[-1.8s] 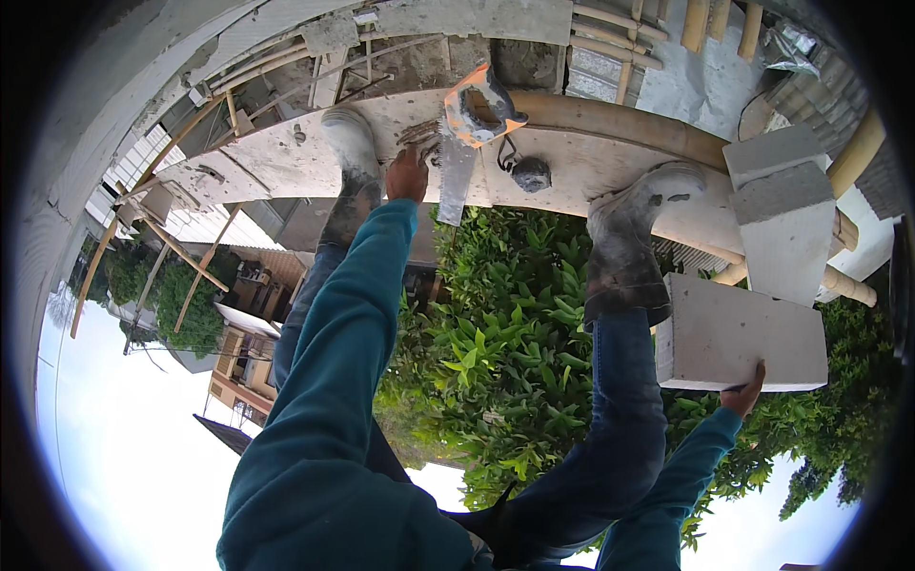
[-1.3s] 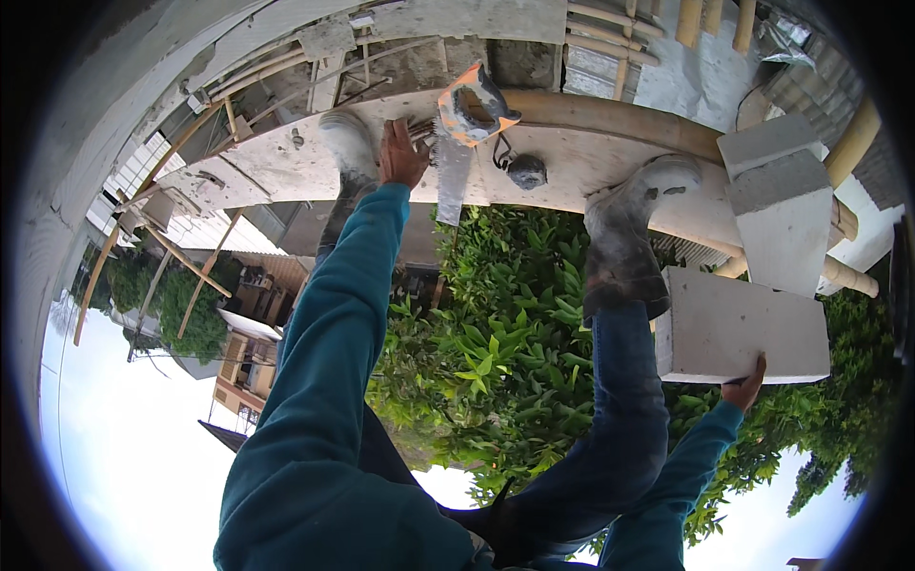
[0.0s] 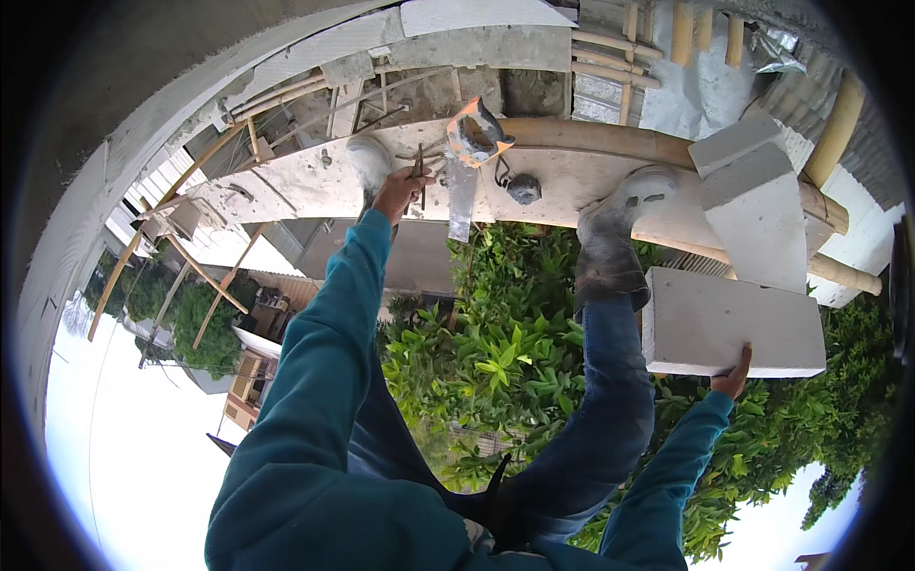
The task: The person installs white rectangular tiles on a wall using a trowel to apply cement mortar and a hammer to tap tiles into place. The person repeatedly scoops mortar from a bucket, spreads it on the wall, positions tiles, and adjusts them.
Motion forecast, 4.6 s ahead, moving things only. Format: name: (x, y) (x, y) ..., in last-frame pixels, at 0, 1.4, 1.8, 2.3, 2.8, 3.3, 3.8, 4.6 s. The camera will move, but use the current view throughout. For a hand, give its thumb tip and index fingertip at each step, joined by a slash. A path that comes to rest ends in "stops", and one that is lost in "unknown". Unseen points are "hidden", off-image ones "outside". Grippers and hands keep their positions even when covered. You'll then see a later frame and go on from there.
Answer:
white rectangular block: (735, 327) (783, 344) (702, 350) (304, 280) (179, 256) (159, 244) (157, 250) (154, 255)
bunch of thin metal pins: (420, 174) (253, 344) (250, 331) (270, 338) (294, 368) (356, 376) (318, 378) (249, 365)
left hand: (423, 180)/(428, 172) (255, 366)/(259, 358) (252, 352)/(258, 346) (260, 348)/(262, 339) (291, 377)/(298, 375) (350, 386)/(358, 382) (311, 387)/(319, 383) (241, 373)/(247, 367)
right hand: (749, 348)/(740, 342) (683, 384)/(725, 359) (676, 430)/(744, 411) (409, 407)/(327, 358) (200, 304)/(147, 267) (168, 282)/(122, 245) unknown

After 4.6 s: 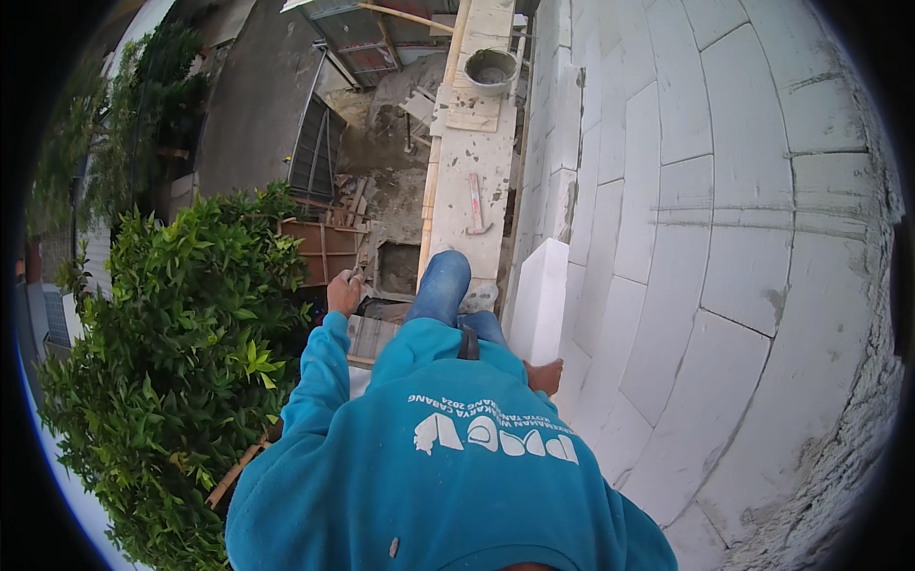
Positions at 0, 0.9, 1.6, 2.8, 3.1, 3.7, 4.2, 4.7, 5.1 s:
white rectangular block: (539, 307) (574, 218) (548, 138) outside outside outside outside outside outside
bunch of thin metal pins: (355, 271) (338, 168) (354, 55) outside outside outside outside outside outside
left hand: (357, 277)/(357, 276) (340, 172)/(340, 176) (355, 56)/(356, 63) outside outside outside outside outside outside
right hand: (524, 365)/(558, 364) (553, 270)/(587, 277) (533, 160)/(568, 175) outside outside outside outside outside (512, 23)/(524, 30)

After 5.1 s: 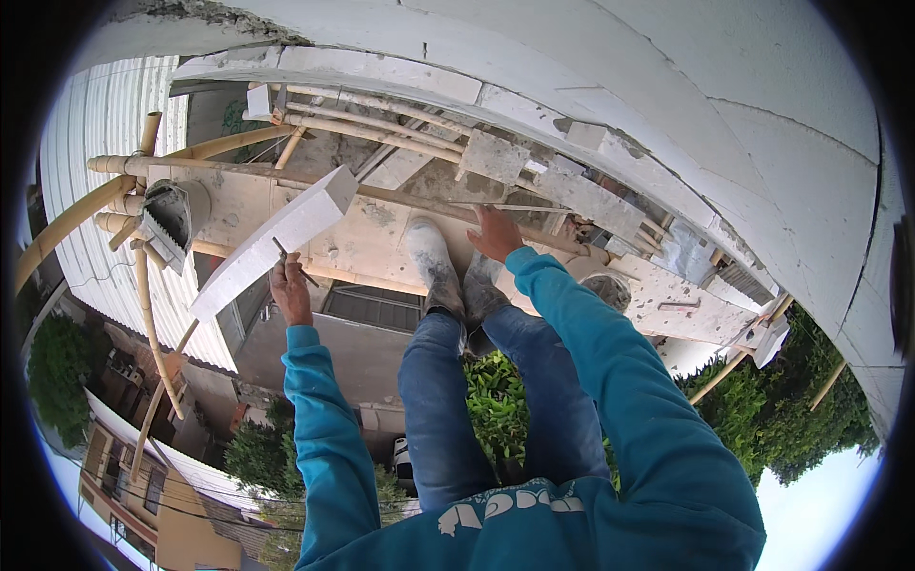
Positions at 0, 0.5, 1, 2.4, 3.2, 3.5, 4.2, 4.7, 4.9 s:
bunch of thin metal pins: (290, 261) (445, 190) (507, 172) (473, 119) (516, 128) (523, 130) (552, 144) stops
red and steel claw hammer: (681, 304) (681, 304) (681, 304) (687, 308) (668, 300) (675, 308) (712, 360) (710, 324) (708, 270)
left hand: (292, 255)/(300, 259) (453, 201)/(447, 194) (512, 184)/(511, 171) (470, 127)/(465, 118) (523, 135)/(517, 132) (528, 133)/(523, 134) (557, 146)/(553, 141) stops
right hand: (469, 234)/(476, 204) (538, 320)/(546, 311) (570, 332)/(574, 328) (667, 307)/(667, 310) (664, 299)/(657, 302) (675, 314)/(672, 315) (690, 356)/(689, 355) (718, 311)/(718, 303) (723, 260)/(713, 262)

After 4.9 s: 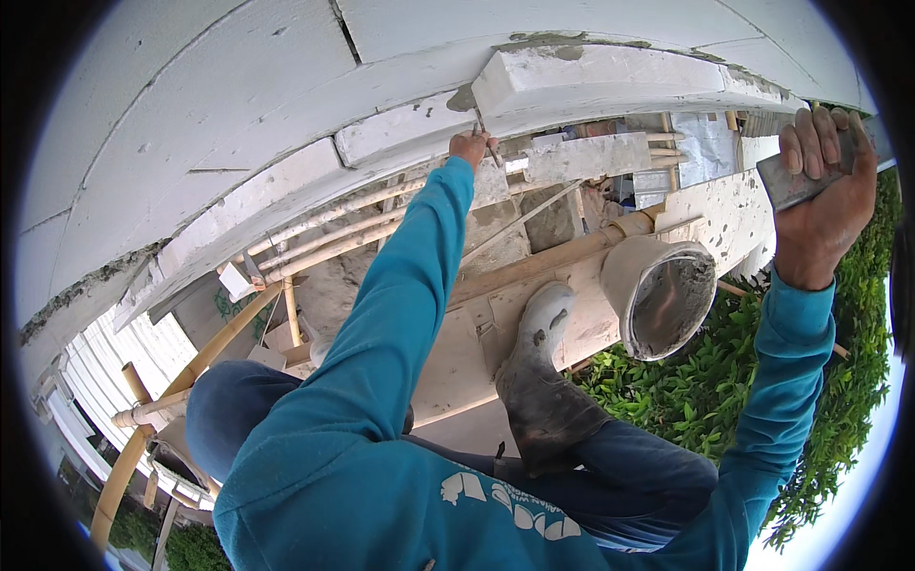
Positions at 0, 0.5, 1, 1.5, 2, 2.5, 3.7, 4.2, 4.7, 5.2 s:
bunch of thin metal pins: (485, 137) (496, 145) (491, 145) (489, 141) (485, 138) (482, 135) (449, 112) (455, 106) stops
red and steel claw hammer: (822, 160) (650, 171) (548, 220) (523, 229) (513, 210) (515, 212) (519, 219) (504, 204) (489, 192) (488, 190)
left hand: (487, 134)/(489, 139) (494, 144)/(496, 144) (491, 143)/(495, 140) (493, 142)/(494, 142) (489, 138)/(489, 138) (488, 131)/(488, 133) (493, 73)/(475, 84) (513, 65)/(490, 76) stops
right hand: (848, 126)/(838, 144) (593, 170)/(581, 180) (502, 231)/(495, 233) (506, 218)/(502, 220) (493, 206)/(491, 210) (491, 204)/(488, 210) (493, 202)/(490, 206) (474, 190)/(474, 194) (462, 179)/(463, 181) (458, 182)/(455, 188)

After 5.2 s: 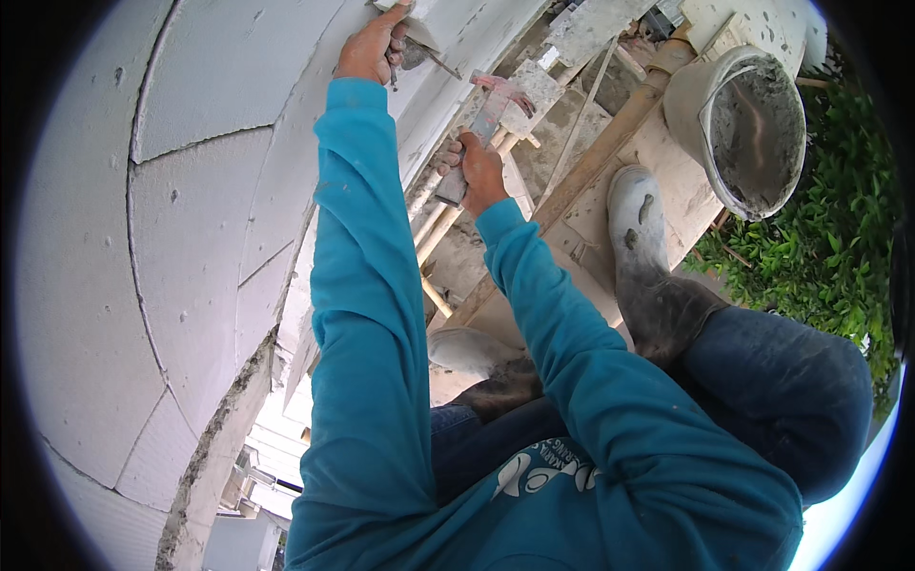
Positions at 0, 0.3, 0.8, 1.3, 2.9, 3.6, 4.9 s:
bunch of thin metal pins: (393, 76) (399, 77) (427, 80) hidden hidden hidden hidden
single metal pin: (445, 66) (445, 66) (435, 66) (451, 72) (458, 74) (464, 69) (459, 62)
red and steel claw hammer: (486, 123) (493, 127) (506, 145) (505, 147) (505, 148) (496, 123) (494, 109)
left hand: (405, 5)/(400, 18) (399, 13)/(403, 30) (450, 75)/(440, 83) (468, 80)/(461, 89) (467, 79)/(472, 83) (465, 69)/(470, 76) (457, 60)/(460, 63)
right hand: (460, 132)/(461, 139) (469, 136)/(469, 141) (484, 160)/(484, 166) (483, 171)/(485, 177) (484, 138)/(481, 148) (477, 131)/(478, 138) (477, 114)/(479, 124)

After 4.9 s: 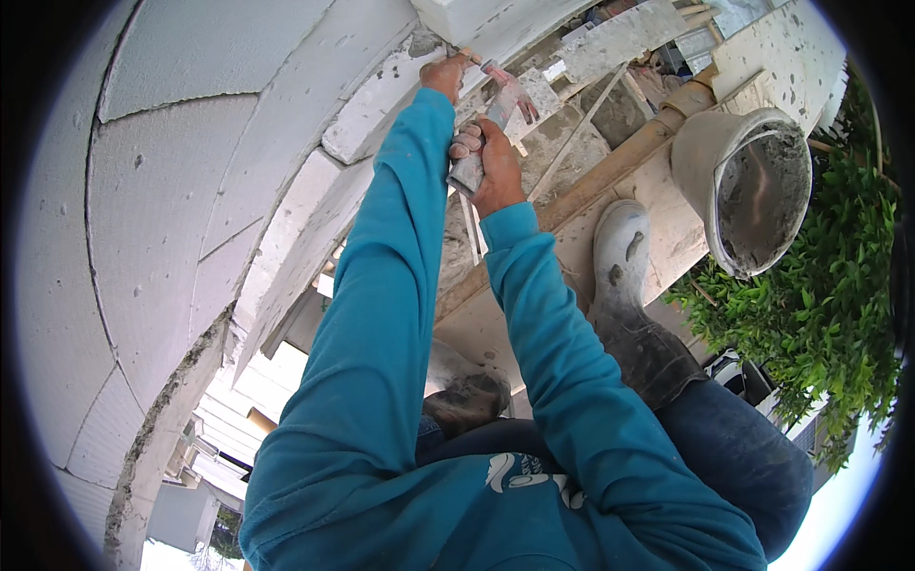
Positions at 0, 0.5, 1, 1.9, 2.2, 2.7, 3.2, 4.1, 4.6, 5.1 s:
red and steel claw hammer: (497, 114) (498, 117) (517, 156) (506, 134) (472, 116) (507, 141) (513, 148) (490, 132) (463, 112) (467, 106)
left hand: (468, 55)/(471, 60) (465, 52)/(466, 62) outside/(416, 19) outside/(417, 10) outside/(416, 8) outside/(410, 2) outside outside (435, 12)/outside outside/(380, 2)
right hand: (478, 117)/(479, 127) (477, 119)/(477, 127) (503, 138)/(493, 142) (481, 127)/(477, 134) (451, 117)/(448, 126) (485, 123)/(475, 126) (491, 124)/(480, 129) (466, 109)/(457, 112) (437, 112)/(435, 121) (444, 111)/(444, 120)

